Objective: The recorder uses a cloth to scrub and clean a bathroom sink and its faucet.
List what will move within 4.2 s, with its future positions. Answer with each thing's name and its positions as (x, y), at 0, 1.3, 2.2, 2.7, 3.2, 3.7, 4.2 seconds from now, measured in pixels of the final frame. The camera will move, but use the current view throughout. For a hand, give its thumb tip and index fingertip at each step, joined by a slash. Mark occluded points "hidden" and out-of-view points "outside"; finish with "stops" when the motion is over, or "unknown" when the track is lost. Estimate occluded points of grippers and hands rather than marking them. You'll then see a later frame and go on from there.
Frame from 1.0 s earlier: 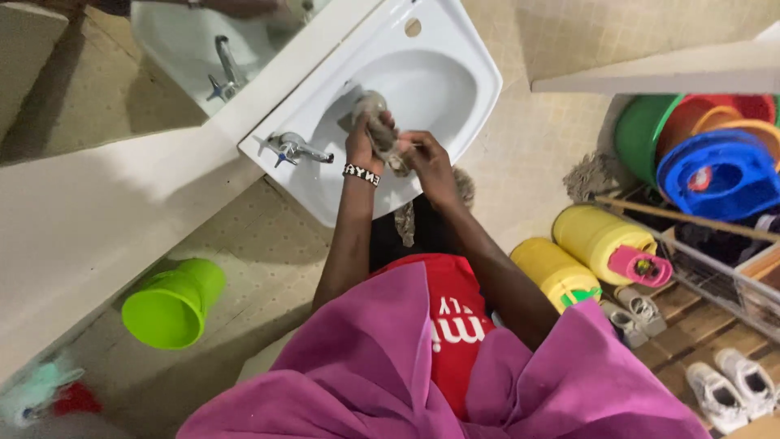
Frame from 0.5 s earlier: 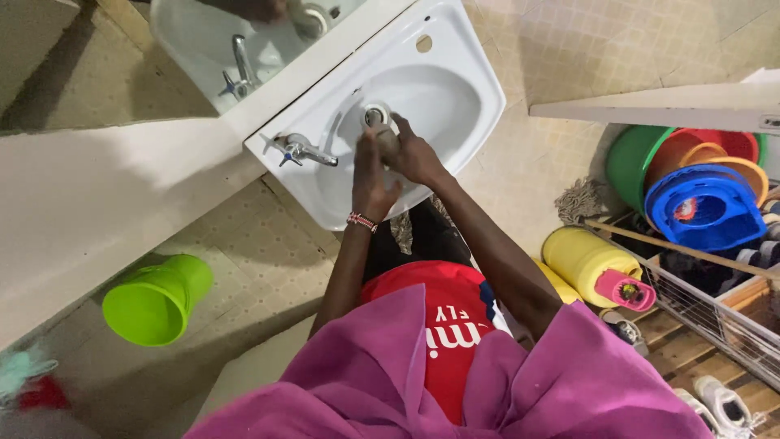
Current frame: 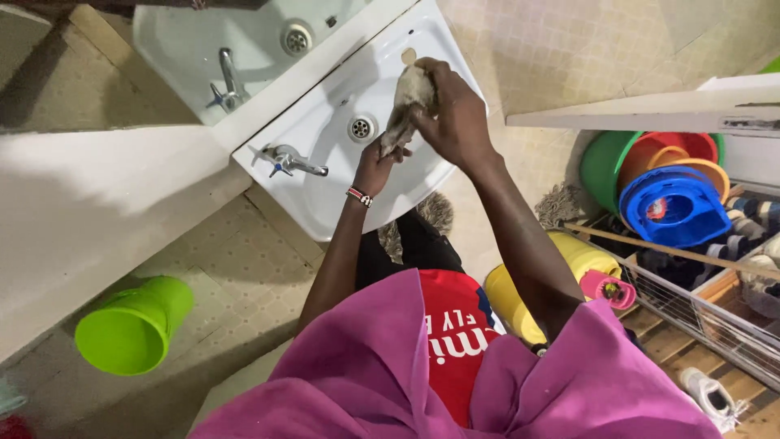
grey-beige wet cloth: (407, 107) (385, 167) (381, 148) (371, 151) (376, 147) (341, 160) (341, 160)
left hand: (400, 150)/(404, 136) (403, 168)/(411, 168) (405, 156)/(405, 157) (386, 145)/(376, 143) (385, 137)/(379, 142) (376, 233)/(371, 218) (429, 421)/(449, 409)
right hand: (412, 108)/(421, 60) (372, 132)/(359, 112) (362, 135)/(348, 131) (348, 121)/(342, 126) (369, 112)/(365, 126) (439, 207)/(428, 192) outside/(628, 383)

